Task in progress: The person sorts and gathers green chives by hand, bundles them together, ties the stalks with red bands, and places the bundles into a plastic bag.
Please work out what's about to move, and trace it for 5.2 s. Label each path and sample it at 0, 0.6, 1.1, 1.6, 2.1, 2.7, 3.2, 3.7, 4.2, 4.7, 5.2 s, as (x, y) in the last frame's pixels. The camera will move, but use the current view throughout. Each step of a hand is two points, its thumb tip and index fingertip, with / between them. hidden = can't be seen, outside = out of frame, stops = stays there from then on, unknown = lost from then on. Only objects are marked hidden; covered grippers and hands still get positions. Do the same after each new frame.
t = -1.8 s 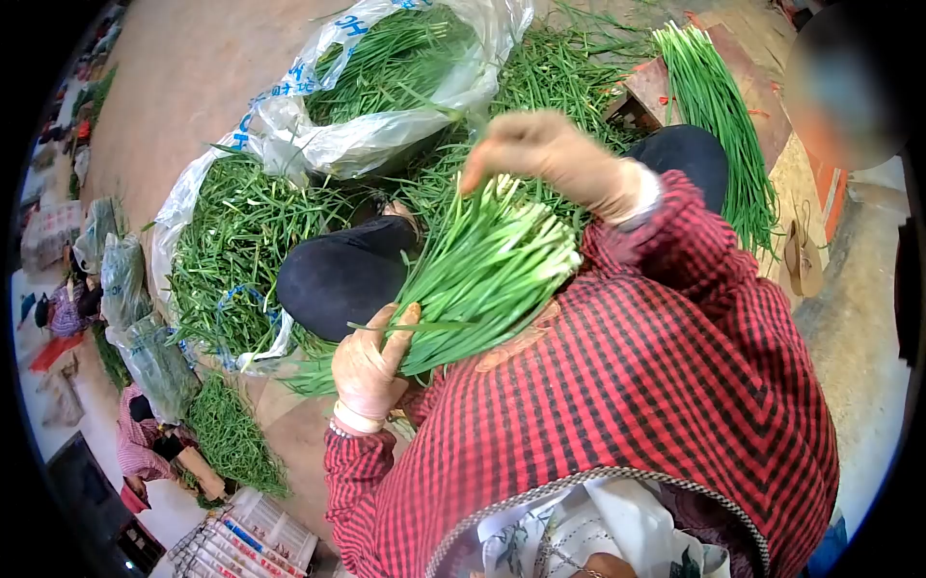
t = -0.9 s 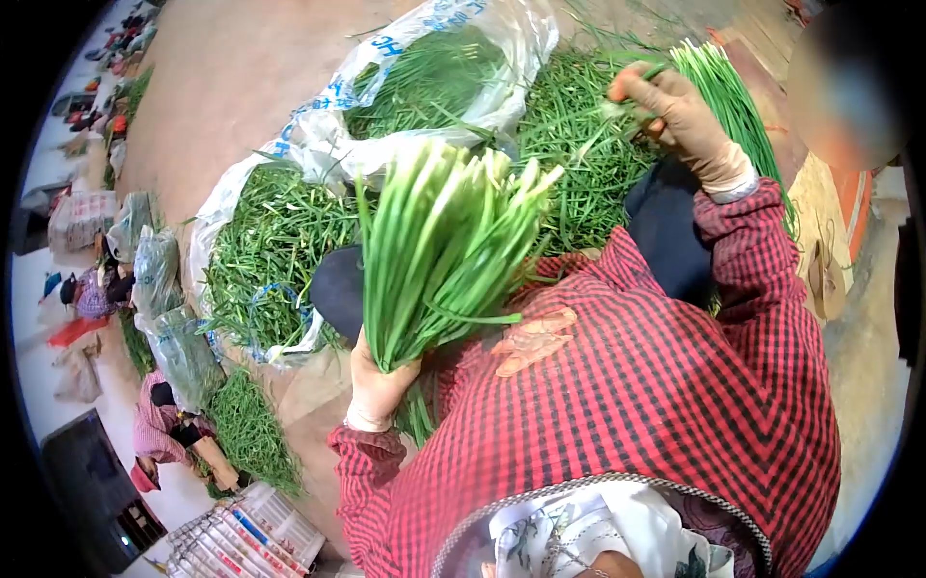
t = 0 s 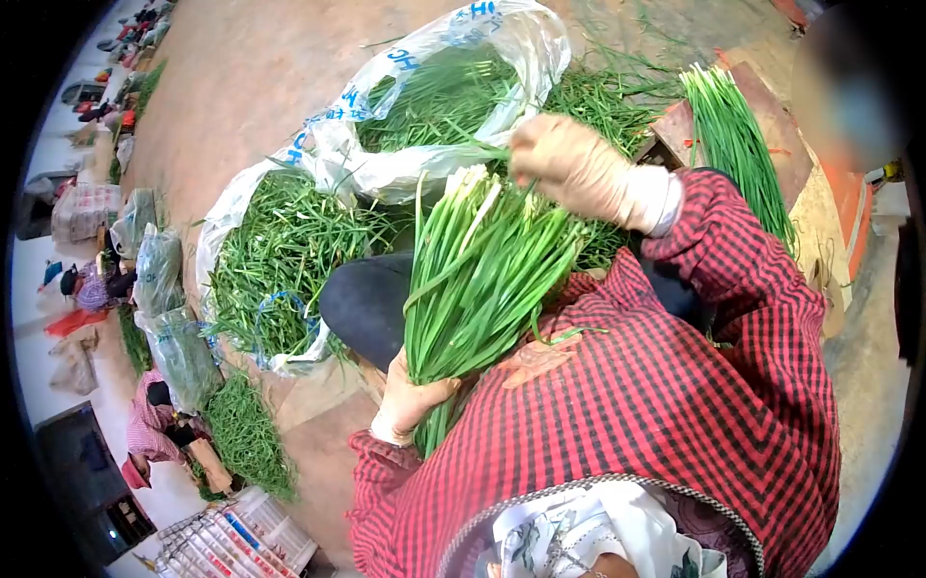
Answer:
bunch of trimmed green chives: (475, 289) (483, 278) (436, 267) (448, 272) (458, 256) (471, 278) (478, 270) (523, 136) (653, 116) (627, 151) (649, 184)
left hand: (457, 381)/(447, 339) (456, 388)/(451, 347) (441, 356)/(457, 323) (441, 374)/(452, 348) (467, 364)/(461, 335) (467, 382)/(454, 338) (472, 380)/(462, 338) (529, 239)/(477, 163) (496, 189)/(503, 180) (479, 158)/(490, 147) (427, 201)/(403, 177)
right hand: (532, 176)/(520, 171) (530, 145)/(529, 151) (506, 186)/(499, 161) (599, 74)/(584, 83) (499, 181)/(493, 168) (614, 87)/(634, 67) (565, 97)/(560, 93) (534, 173)/(494, 158) (688, 133)/(643, 120) (681, 214)/(633, 168) (701, 255)/(654, 188)

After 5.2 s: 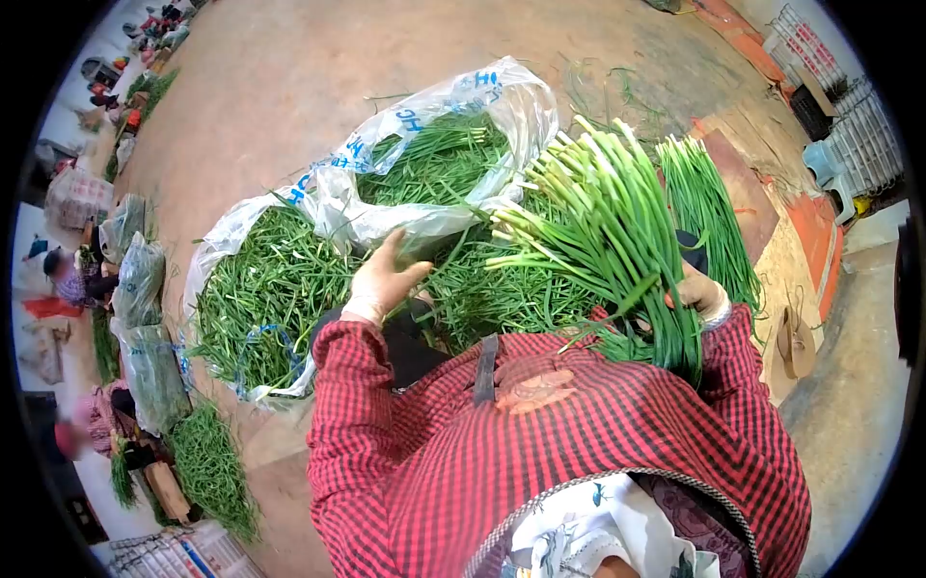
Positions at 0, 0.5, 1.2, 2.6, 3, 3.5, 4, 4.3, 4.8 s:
bunch of trimmed green chives: (622, 246) (607, 238) (535, 278) (539, 314) (465, 283) (439, 269) (460, 265) (425, 250) (519, 244)
single chive leaf: hidden hidden hidden hidden hidden hidden (438, 366) (537, 350) hidden
left hand: (423, 255)/(402, 230) (392, 204)/(415, 176) (445, 248)/(474, 212) (472, 229)/(480, 199) (323, 239)/(326, 226) (296, 252)/(292, 237) (297, 256)/(297, 238) (255, 273)/(268, 250) (547, 189)/(500, 125)
right hand: (667, 304)/(627, 250) (649, 292)/(610, 239) (559, 266)/(541, 223) (448, 271)/(428, 170) (585, 247)/(594, 233) (453, 267)/(463, 272) (482, 337)/(470, 329) (574, 320)/(561, 310) (536, 329)/(540, 143)

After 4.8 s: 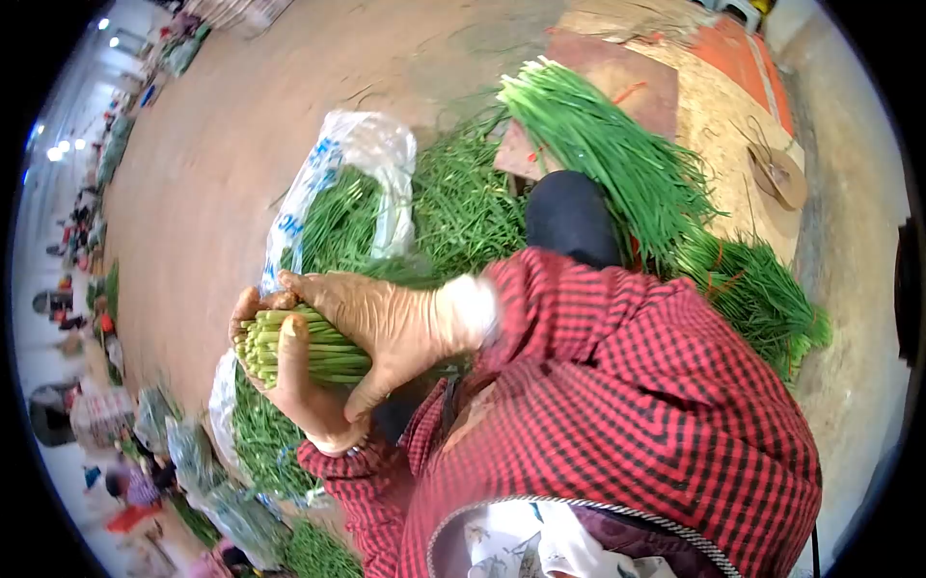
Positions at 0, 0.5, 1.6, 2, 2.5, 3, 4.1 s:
bunch of trimmed green chives: (333, 344) (546, 133) (567, 122) (560, 124) (570, 134) (570, 134) (572, 142)
bunch of trimmed green chives: (615, 152) (615, 152) (602, 128) hidden hidden hidden hidden
red tie band: (627, 94) (627, 94) (627, 94) (627, 94) (629, 94) (582, 77) (522, 139)
left hand: (283, 328)/(246, 292) (565, 190)/(504, 83) (555, 132)/(518, 123) (553, 142)/(538, 122) (538, 166)/(523, 156) (495, 154)/(490, 151) (516, 142)/(518, 146)
right hand: (361, 412)/(275, 281) (542, 73)/(520, 44) (535, 98)/(563, 55) (533, 105)/(554, 83) (631, 93)/(635, 101) (584, 89)/(587, 90) (529, 106)/(527, 103)

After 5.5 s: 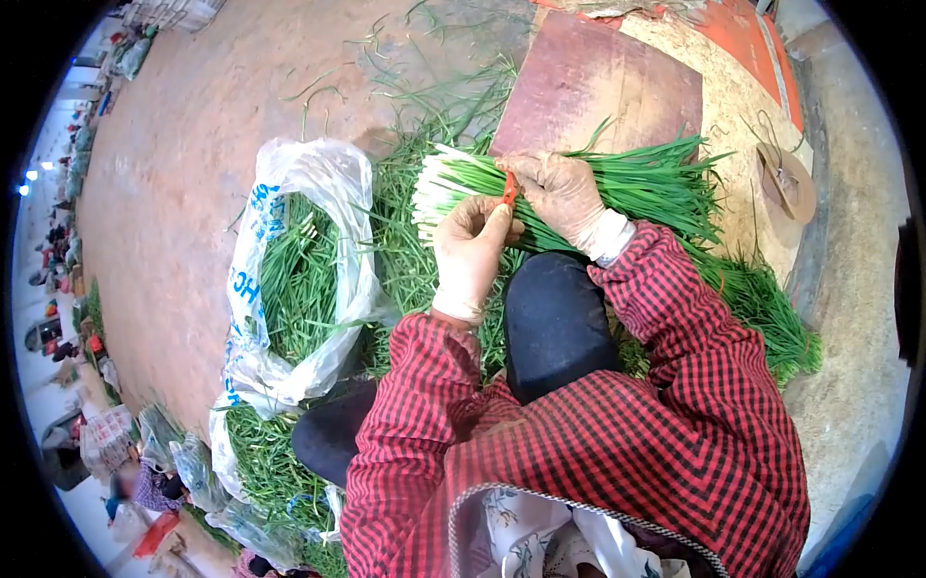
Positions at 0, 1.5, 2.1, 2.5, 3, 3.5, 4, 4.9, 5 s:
bunch of trimmed green chives: (564, 195) (568, 195) (559, 202) (607, 155) (614, 163) (540, 102) (548, 106) (591, 128) (598, 136)
red tie band: (509, 188) (513, 179) (511, 204) (562, 163) (538, 150) (516, 138) (522, 143) (535, 154) (558, 177)
left hand: (505, 207)/(507, 207) (509, 189)/(512, 196) (479, 151)/(474, 132) (490, 180)/(484, 156) (543, 232)/(533, 160) (520, 155)/(510, 128) (539, 211)/(539, 185) (535, 232)/(485, 139) (544, 228)/(498, 136)
right hand: (515, 177)/(499, 165) (524, 183)/(505, 161) (518, 163)/(519, 156) (573, 152)/(561, 159) (529, 158)/(529, 147) (560, 197)/(562, 167) (523, 203)/(524, 146) (541, 181)/(536, 199) (571, 196)/(565, 221)

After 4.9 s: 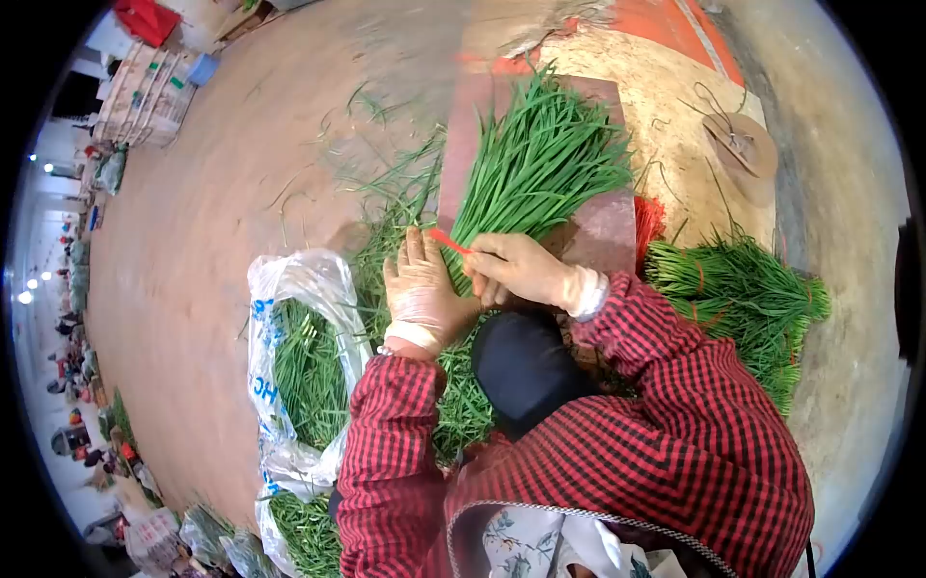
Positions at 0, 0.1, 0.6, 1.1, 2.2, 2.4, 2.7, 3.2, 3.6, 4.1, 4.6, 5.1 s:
bunch of trimmed green chives: (521, 181) (530, 186) (547, 249) (711, 327) (757, 323) stops
red tie band: (451, 243) (477, 255) (500, 211) (778, 322) (808, 345) (796, 341) (805, 339) (805, 339) (805, 339) (805, 339) (805, 339) hidden
red tie band: hidden hidden hidden hidden hidden hidden hidden hidden hidden hidden (634, 296) (570, 158)
left hand: (485, 299)/(421, 231) (494, 292)/(431, 224) (494, 305)/(516, 258) (562, 318)/(596, 245) (364, 420)/(353, 400) (370, 424)/(359, 405) (373, 436)/(364, 421) (410, 431)/(404, 411) (400, 388)/(392, 368) (668, 290)/(678, 270) (655, 305)/(653, 301) (511, 224)/(502, 218)
right hand: (469, 260)/(473, 274) (500, 264)/(502, 286) (471, 277)/(465, 178) (759, 324)/(759, 295) (796, 333)/(798, 358) (781, 332)/(787, 358) (791, 334)/(801, 339) (650, 236)/(648, 230) (619, 230)/(621, 232) (637, 290)/(630, 284) (638, 300)/(634, 289) (618, 312)/(617, 303)

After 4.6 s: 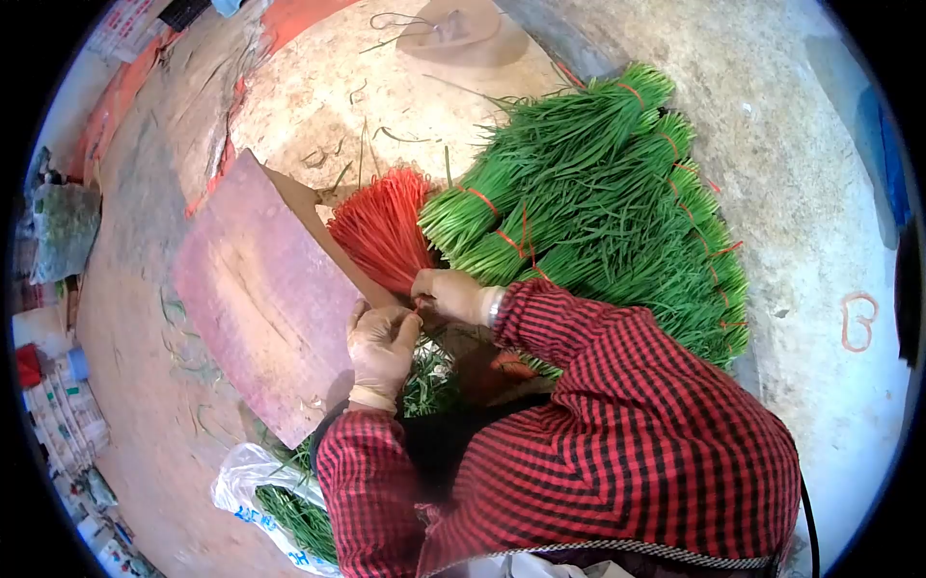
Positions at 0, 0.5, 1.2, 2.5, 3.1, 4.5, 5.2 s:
red tie band: (417, 306) (249, 277) (237, 316) stops
clear plastic bag with blue print: (282, 513) (282, 513) (298, 523) (324, 550) (335, 562) (316, 549) (318, 542)
bunch of untrimmed green chives: hidden hidden hidden outside (348, 542) (320, 551) (284, 564)
left hand: (415, 322)/(412, 318) (248, 388)/(245, 384) (318, 538)/(311, 538) (381, 573)/(394, 577) outside (345, 577)/(336, 566) (354, 560)/(351, 563)
right hand: (423, 305)/(414, 297) (439, 310)/(434, 300) (268, 526)/(274, 514) (311, 571)/(314, 577) (389, 557)/(384, 560) (349, 558)/(330, 561) (258, 565)/(243, 555)

